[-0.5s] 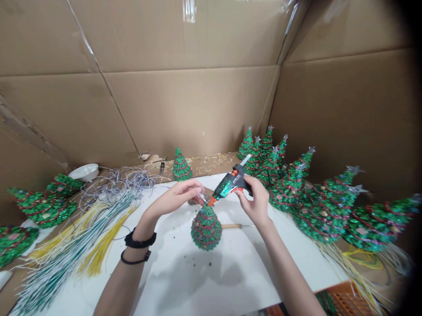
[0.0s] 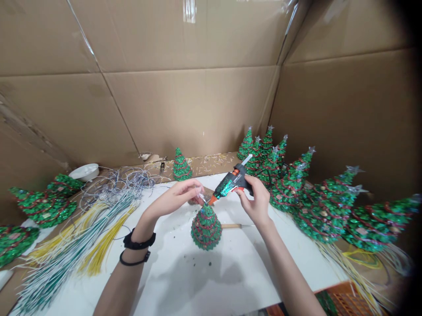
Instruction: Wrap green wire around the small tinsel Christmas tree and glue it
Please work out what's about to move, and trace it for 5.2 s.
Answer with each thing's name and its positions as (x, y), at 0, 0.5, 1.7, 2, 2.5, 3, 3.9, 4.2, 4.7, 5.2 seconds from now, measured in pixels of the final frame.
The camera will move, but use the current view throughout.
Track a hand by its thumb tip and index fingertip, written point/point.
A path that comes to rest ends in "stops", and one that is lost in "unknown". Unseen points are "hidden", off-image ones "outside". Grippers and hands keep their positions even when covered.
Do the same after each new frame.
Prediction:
hot glue gun: (230, 182) (230, 181) (231, 181) (232, 181) (231, 176) (230, 191) stops
silver star topper: (202, 198) (203, 197) (203, 197) (203, 197) (202, 197) (204, 197) (208, 193) (208, 193) (210, 190) (211, 188)
left hand: (202, 189)/(203, 195) (202, 192)/(206, 196) (203, 193)/(206, 197) (202, 193)/(205, 197) (201, 191)/(205, 193) (203, 193)/(204, 192) (211, 193)/(213, 195) (211, 194)/(214, 197) (212, 194)/(209, 201) (208, 185)/(220, 182)
right hand: (234, 188)/(239, 177) (235, 187)/(239, 177) (236, 187)/(240, 177) (237, 187)/(241, 177) (231, 182)/(237, 176) (221, 187)/(211, 191) (207, 190)/(203, 205) (208, 190)/(202, 205) (211, 183)/(198, 204) (212, 183)/(202, 197)

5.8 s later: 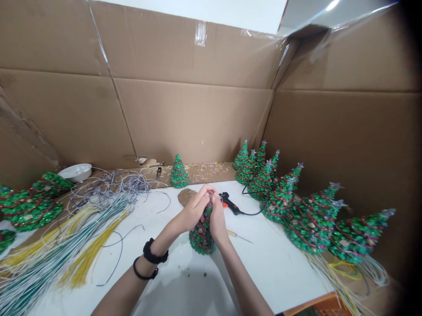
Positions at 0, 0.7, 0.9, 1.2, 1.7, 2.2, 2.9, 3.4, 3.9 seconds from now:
small tinsel Christmas tree: (202, 232) (203, 231) (204, 232) (205, 232) (205, 237) (203, 239) (204, 244) (200, 245) (226, 229)
silver star topper: hidden hidden hidden hidden hidden hidden hidden (209, 205) (282, 188)
left hand: (210, 194)/(218, 195) (208, 194)/(218, 196) (207, 194)/(216, 192) (207, 195)/(214, 193) (207, 196)/(212, 192) (207, 195)/(216, 197) (206, 198)/(213, 196) (181, 200)/(188, 198) (200, 219)/(208, 216)
right hand: (213, 192)/(202, 205) (213, 195)/(202, 200) (213, 196)/(201, 201) (212, 197)/(200, 198) (210, 193)/(199, 195) (210, 191)/(200, 197) (208, 198)/(198, 201) (200, 213)/(198, 206) (249, 185)/(246, 187)

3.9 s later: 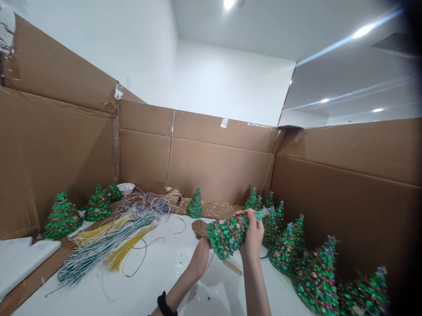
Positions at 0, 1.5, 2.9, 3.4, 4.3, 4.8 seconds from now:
small tinsel Christmas tree: (231, 233) (241, 273) (207, 269) (205, 265) stops
silver star topper: (266, 212) (272, 243) (216, 234) stops
green wire strand: hidden hidden (162, 181) (187, 207) (208, 198) (231, 203)
bundle of green wires: (105, 246) (105, 246) (105, 246) (105, 246) (110, 247) (131, 216)
left hand: (212, 234)/(218, 237) (207, 263)/(210, 267) (163, 157)/(167, 157) (193, 193)/(192, 193) (152, 230)/(154, 215) (151, 201)/(153, 194)
right hand: (247, 208)/(246, 211) (253, 251)/(250, 251) (215, 248)/(210, 235) (189, 201)/(190, 190) (215, 188)/(216, 186) unknown

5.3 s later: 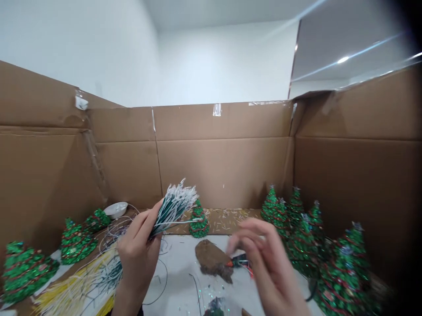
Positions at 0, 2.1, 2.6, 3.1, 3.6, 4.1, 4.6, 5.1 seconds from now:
green wire strand: (313, 288) outside hidden hidden hidden outside outside (265, 275)
bundle of green wires: (142, 241) outside stops
left hand: (155, 224)/(163, 202) outside outside (144, 297)/(149, 288) (245, 310)/(253, 282) outside outside (197, 278)/(196, 279)

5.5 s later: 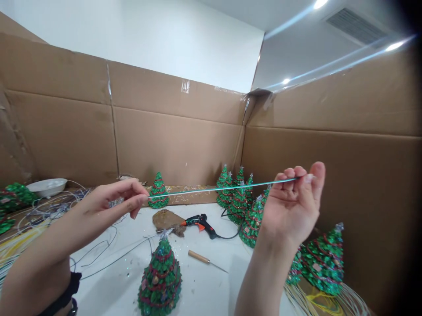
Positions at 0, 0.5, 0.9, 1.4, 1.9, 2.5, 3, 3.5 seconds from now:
small tinsel Christmas tree: (161, 279) (161, 279) (161, 279) (161, 279) (161, 279) (161, 279) (161, 279) (160, 267)
silver star topper: (164, 233) (164, 233) (164, 233) (164, 233) (164, 233) (164, 233) (164, 233) (178, 217)
green wire strand: (218, 190) (224, 189) (201, 173) (171, 189) (172, 186) (169, 188) (183, 193) hidden
left hand: (141, 201)/(141, 206) (152, 194)/(149, 208) (146, 178)/(141, 191) (170, 184)/(167, 199) (168, 179)/(163, 197) (162, 174)/(157, 205) (159, 205)/(160, 208) (163, 274)/(172, 236)
right hand: (305, 174)/(313, 163) (310, 178)/(323, 168) (260, 166)/(276, 151) (175, 184)/(169, 183) (179, 186)/(179, 195) (175, 187)/(175, 198) (204, 187)/(200, 191) unknown

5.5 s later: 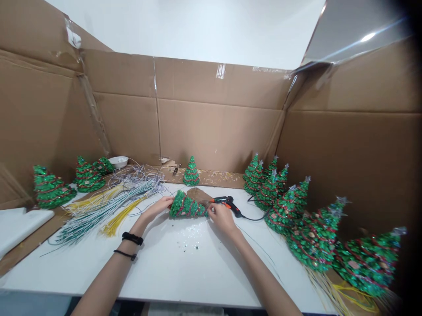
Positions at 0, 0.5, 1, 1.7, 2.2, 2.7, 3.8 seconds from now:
green wire strand: (254, 241) (253, 240) (253, 240) (219, 211) (216, 212) (215, 210) (220, 210)
left hand: (175, 200)/(176, 206) (175, 204)/(184, 202) (176, 204)/(184, 202) (174, 200)/(177, 204) (173, 202)/(176, 201) unknown
right hand: (211, 209)/(209, 212) (210, 208)/(209, 211) (211, 208)/(209, 208) (214, 206)/(214, 204) (217, 208)/(214, 211) (214, 208)/(212, 207) (220, 208)/(216, 210)

